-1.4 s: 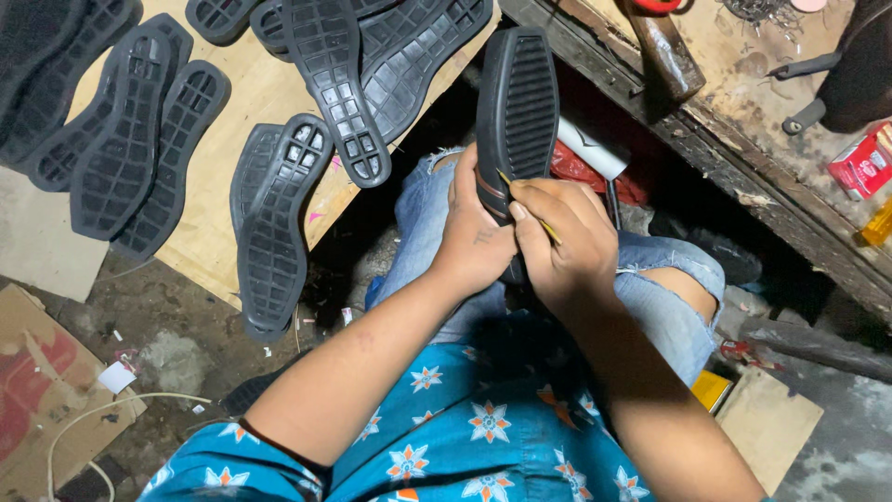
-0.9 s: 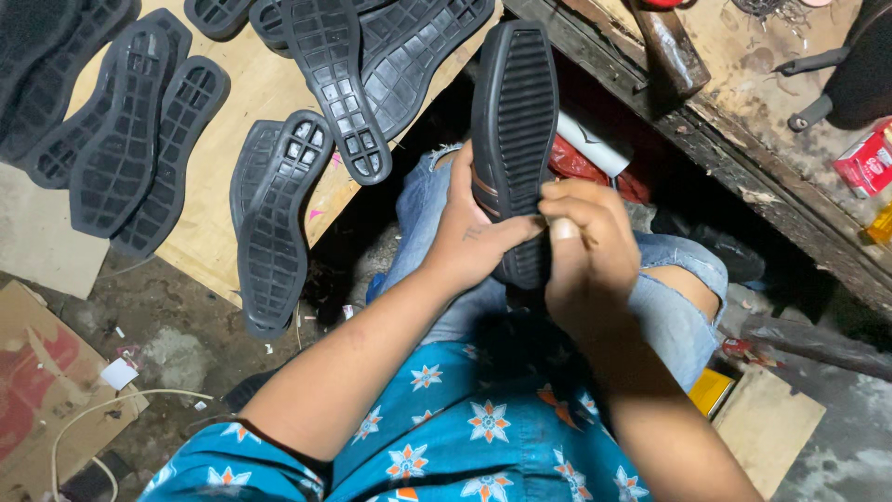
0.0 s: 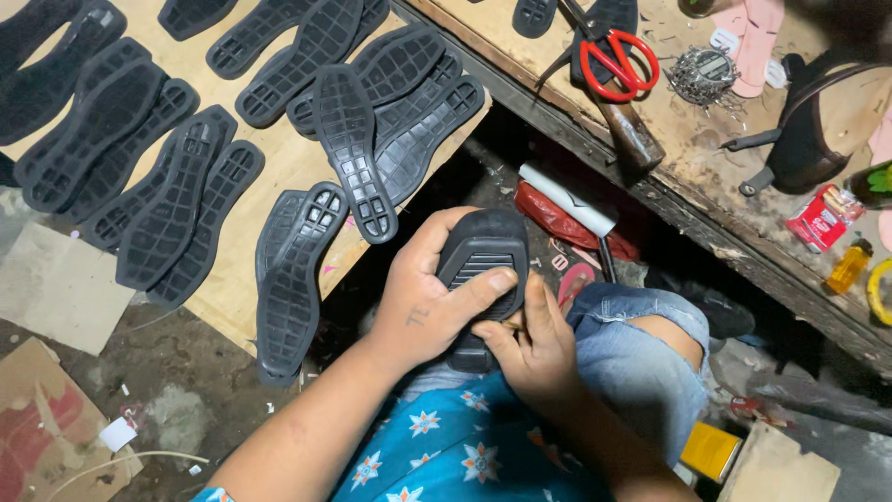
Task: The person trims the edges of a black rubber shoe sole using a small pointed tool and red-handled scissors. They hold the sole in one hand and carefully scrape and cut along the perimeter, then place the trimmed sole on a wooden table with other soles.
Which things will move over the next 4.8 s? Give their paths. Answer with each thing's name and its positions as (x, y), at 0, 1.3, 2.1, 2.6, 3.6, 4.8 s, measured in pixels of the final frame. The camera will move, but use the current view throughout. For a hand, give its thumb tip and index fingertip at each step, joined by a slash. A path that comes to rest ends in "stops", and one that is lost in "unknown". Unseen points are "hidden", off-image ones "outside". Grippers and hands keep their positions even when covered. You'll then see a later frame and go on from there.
black rubber sole: (484, 293) (489, 295) (511, 294) (497, 295) (471, 302) (433, 288)
black sandal with pink underside: (474, 237) (488, 230) (506, 255) (495, 243) (460, 251) (453, 254)
thin yellow pointed tool: (513, 326) (552, 298) (549, 279) (571, 276) (551, 284) (475, 284)
left hand: (506, 280)/(495, 228) (529, 273)/(519, 235) (539, 300)/(537, 256) (531, 293)/(522, 258) (488, 294)/(478, 253) (425, 247)/(419, 227)
right hand: (483, 326)/(508, 272) (532, 329)/(547, 281) (578, 309)/(577, 292) (588, 301)/(592, 286) (547, 290)/(546, 272) (479, 332)/(478, 303)

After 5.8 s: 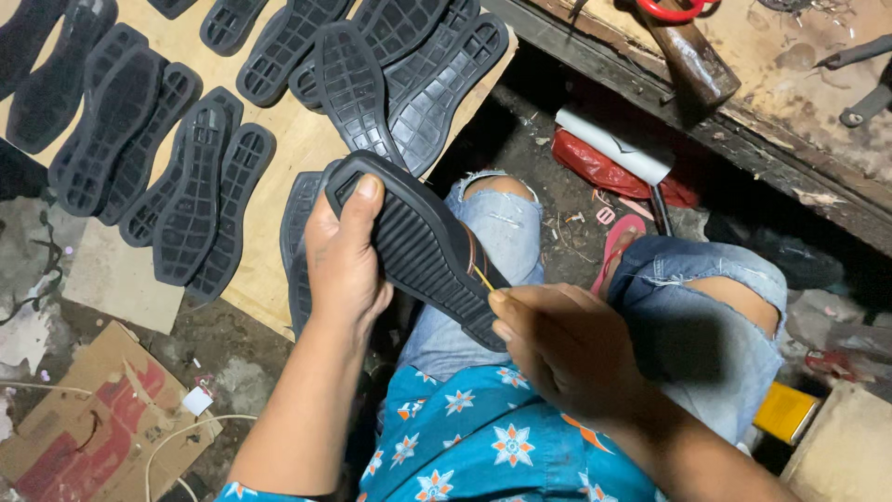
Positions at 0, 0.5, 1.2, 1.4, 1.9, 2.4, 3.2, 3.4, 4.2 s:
black rubber sole: (415, 254) (427, 253) (549, 286) (563, 290) (578, 283) (574, 284) (579, 280) (585, 279) (590, 277)
black sandal with pink underside: (464, 248) (473, 250) (547, 240) (553, 248) (570, 248) (545, 268) (560, 246) (564, 245) (571, 249)
thin yellow pointed tool: (489, 286) (492, 290) (650, 225) (677, 240) (691, 235) (690, 223) (695, 232) (697, 287) (615, 268)
left hand: (370, 185)/(383, 182) (389, 182)/(400, 181) (600, 282)/(585, 218) (601, 306)/(601, 237) (617, 296)/(602, 231) (563, 250)/(602, 217) (605, 279)/(599, 229) (604, 277)/(589, 234) (609, 284)/(591, 238)
right hand: (499, 332)/(499, 304) (501, 325)/(497, 300) (600, 239)/(596, 198) (626, 234)/(619, 206) (645, 239)/(657, 184) (646, 230)/(660, 183) (688, 246)/(692, 218) (710, 281)/(706, 273) (640, 281)/(646, 273)

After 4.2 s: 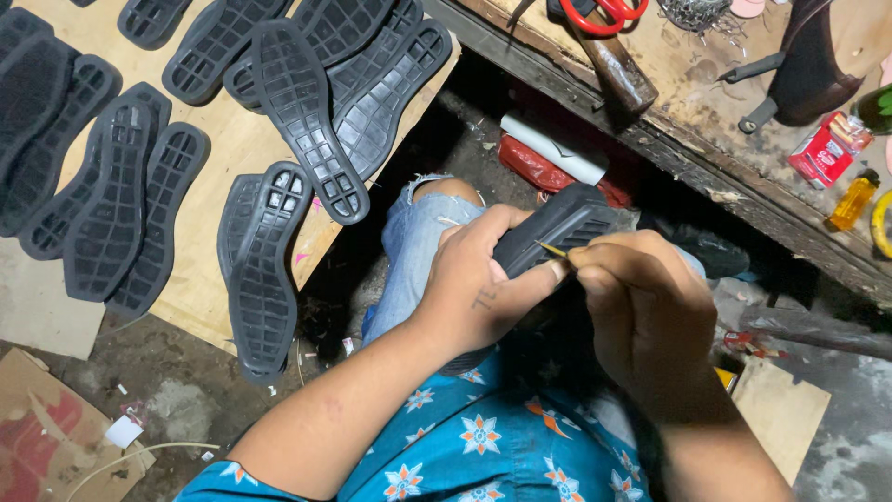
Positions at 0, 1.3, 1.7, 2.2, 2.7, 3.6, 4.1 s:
black rubber sole: (541, 265) (497, 272) (455, 224) (460, 218) (458, 212) (416, 207) (453, 263)
black sandal with pink underside: (523, 240) (480, 236) (423, 238) (431, 237) (432, 238) (406, 257) (368, 278)
thin yellow pointed tool: (563, 254) (593, 277) (514, 245) (469, 211) (466, 232) (510, 284) hidden
left hand: (558, 271)/(539, 229) (510, 272)/(494, 227) (448, 167)/(453, 134) (448, 157)/(445, 147) (450, 156)/(447, 144) (346, 167)/(379, 156) (330, 214)/(372, 197)
right hand: (585, 264)/(590, 257) (663, 294)/(636, 280) (523, 253)/(506, 234) (468, 219)/(458, 197) (461, 236)/(453, 220) (473, 310)/(482, 244) (479, 336)/(478, 278)

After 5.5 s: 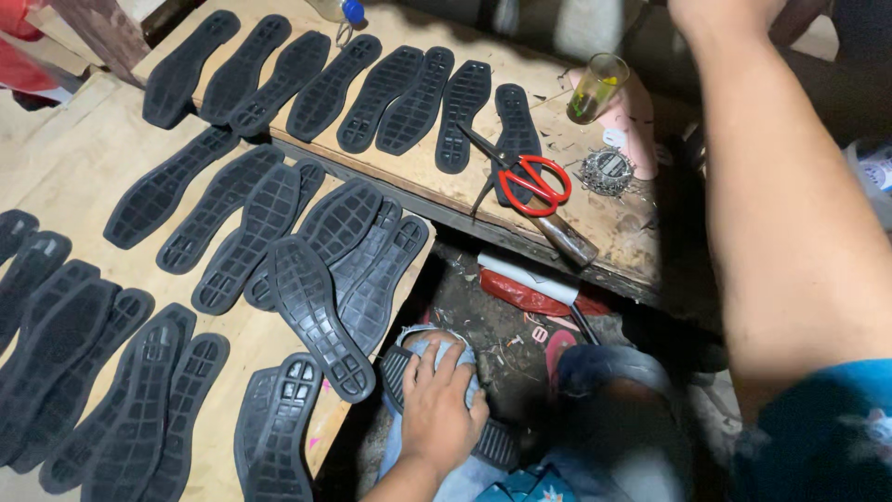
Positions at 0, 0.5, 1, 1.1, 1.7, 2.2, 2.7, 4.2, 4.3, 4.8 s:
black rubber sole: (446, 407) (446, 390) (454, 396) (421, 378) (462, 425) (479, 407) (341, 253) (343, 292) stops
black rubber sole: (318, 315) (318, 315) (318, 315) (318, 315) (318, 315) (318, 315) (318, 315) (437, 420) stops
black sandal with pink underside: hidden hidden hidden (666, 57) (363, 445) (405, 486) outside (412, 443) (412, 442) (407, 448)
thin yellow pointed tool: hidden hidden hidden hidden hidden (523, 384) hidden (521, 417) stops
left hand: (480, 397)/(469, 370) (482, 392)/(475, 365) (491, 401)/(483, 366) (497, 405)/(486, 365) (322, 419)/(331, 382) (409, 485)/(399, 431) outside/(423, 471) (347, 402)/(386, 358) (347, 404)/(386, 359) (379, 420)/(386, 365)

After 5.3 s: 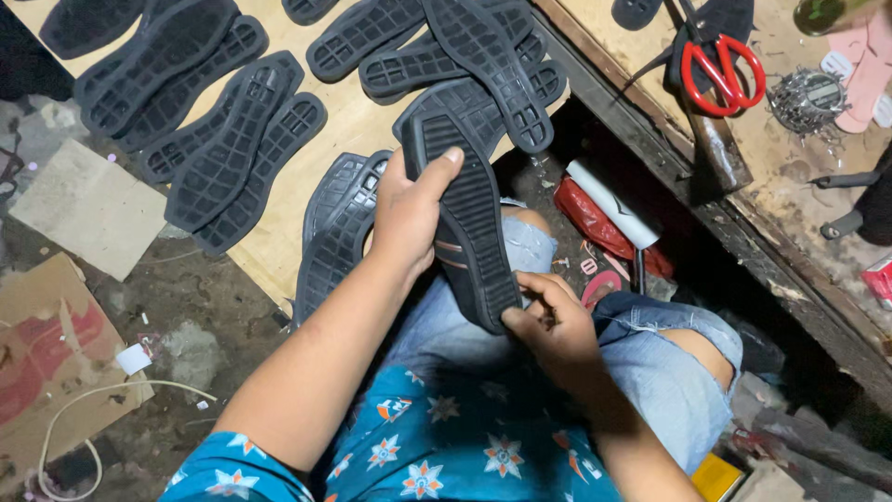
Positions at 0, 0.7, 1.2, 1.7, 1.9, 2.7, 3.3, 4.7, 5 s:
black rubber sole: (467, 212) (457, 212) (457, 216) (540, 231) (550, 232) (534, 233) (527, 226) (556, 227) (521, 205)
black sandal with pink underside: (449, 244) (445, 247) (423, 218) (505, 214) (515, 215) (573, 234) (569, 230) (515, 226) (485, 218)
left hand: (454, 155)/(454, 144) (443, 152)/(444, 147) (488, 239)/(431, 179) (557, 233)/(549, 212) (568, 243)/(537, 207) (561, 270)/(558, 237) (569, 295)/(552, 230) (557, 294)/(517, 206) (541, 270)/(494, 194)
right hand: (507, 316)/(514, 276) (490, 328)/(510, 277) (481, 335)/(505, 286) (580, 327)/(546, 293) (562, 338)/(534, 306) (540, 361)/(610, 318) (543, 376)/(598, 323) (524, 279)/(563, 263) (514, 309)/(547, 269)

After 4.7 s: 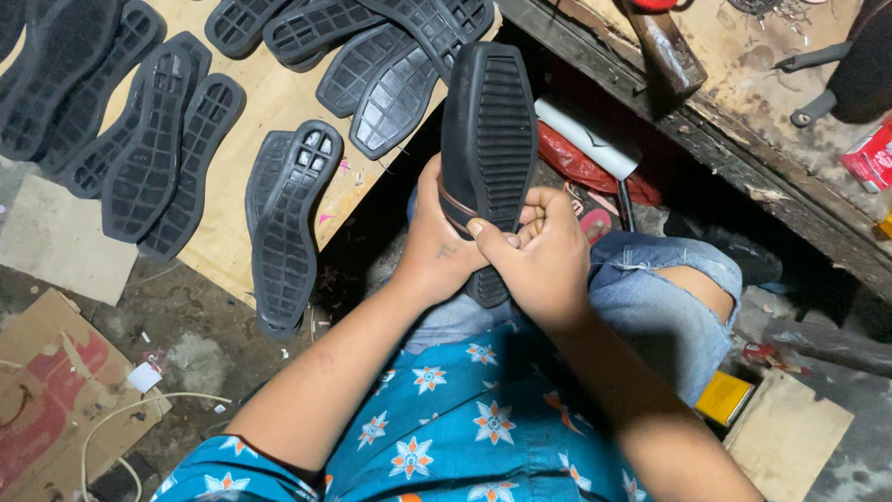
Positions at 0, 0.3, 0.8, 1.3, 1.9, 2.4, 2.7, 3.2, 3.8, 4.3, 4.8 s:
black rubber sole: (502, 167) (460, 151) (474, 147) (454, 148) (422, 140) (441, 156) (430, 163) (441, 178) (449, 181) (458, 175) (468, 178)
black sandal with pink underside: (460, 174) (426, 171) (436, 164) (422, 173) (391, 159) (411, 177) (476, 164) (496, 188) (428, 224) (427, 201) (432, 185)
thin yellow pointed tool: hidden (519, 255) (517, 251) (502, 252) (568, 280) (560, 279) (565, 288) (581, 289) (553, 295) (566, 289) (578, 276)
left hand: (514, 238)/(458, 152) (493, 215)/(434, 144) (453, 190)/(439, 143) (462, 202)/(436, 147) (454, 154)/(467, 152) (479, 184)/(481, 172) (463, 199)/(481, 162) (485, 247)/(491, 190) (493, 255)/(481, 182) (494, 232)/(482, 177) (494, 204)/(494, 185)
right hand: (479, 229)/(519, 205) (472, 261)/(502, 214) (469, 254)/(491, 213) (454, 255)/(481, 207) (500, 278)/(526, 217) (499, 284)/(524, 226) (542, 297)/(533, 253) (584, 309)/(588, 281) (550, 306)/(551, 282) (556, 291)/(552, 276) (566, 270)/(562, 272)

